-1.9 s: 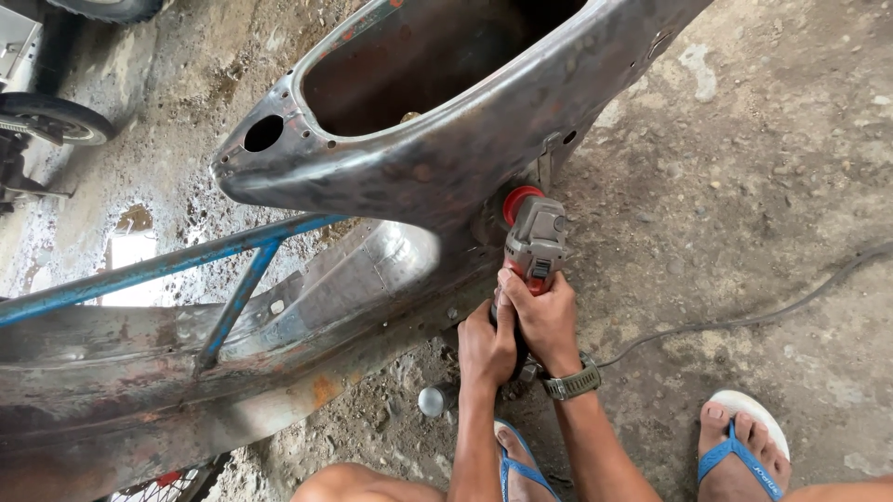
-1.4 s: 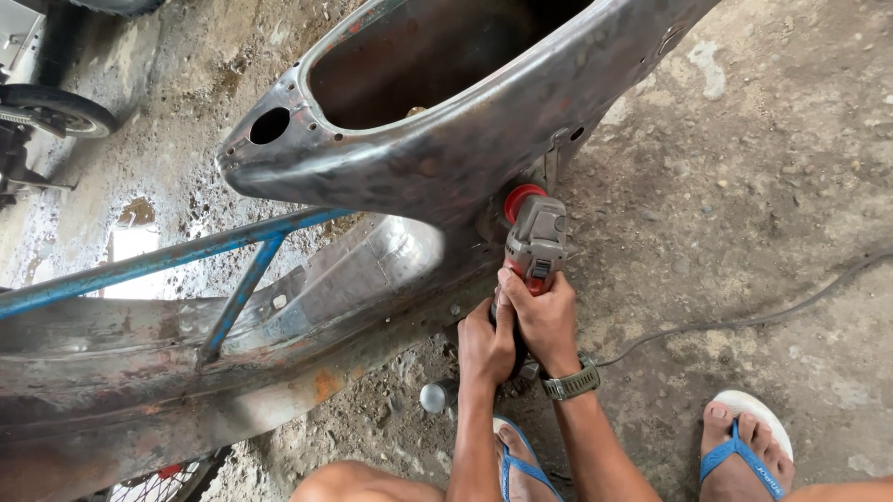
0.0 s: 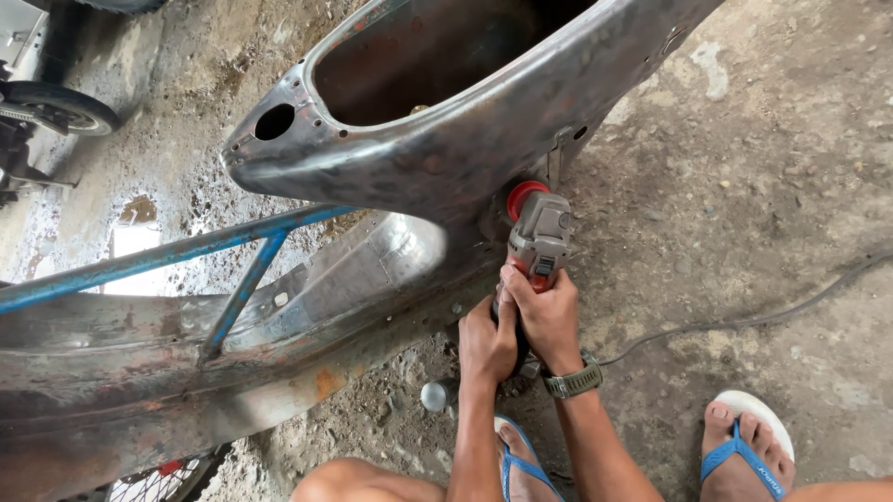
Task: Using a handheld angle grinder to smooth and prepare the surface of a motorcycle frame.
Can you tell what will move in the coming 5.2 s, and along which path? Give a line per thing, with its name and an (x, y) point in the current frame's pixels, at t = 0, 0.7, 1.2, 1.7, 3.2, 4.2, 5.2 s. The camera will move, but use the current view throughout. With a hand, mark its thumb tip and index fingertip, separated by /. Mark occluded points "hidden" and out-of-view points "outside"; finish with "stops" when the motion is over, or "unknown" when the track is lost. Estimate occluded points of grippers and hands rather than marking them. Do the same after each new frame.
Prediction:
left hand: (501, 288)/(514, 315) (496, 286)/(511, 315) (492, 285)/(509, 314) (495, 287)/(509, 316) (516, 291)/(513, 324) (525, 287)/(520, 316) (526, 285)/(521, 314)

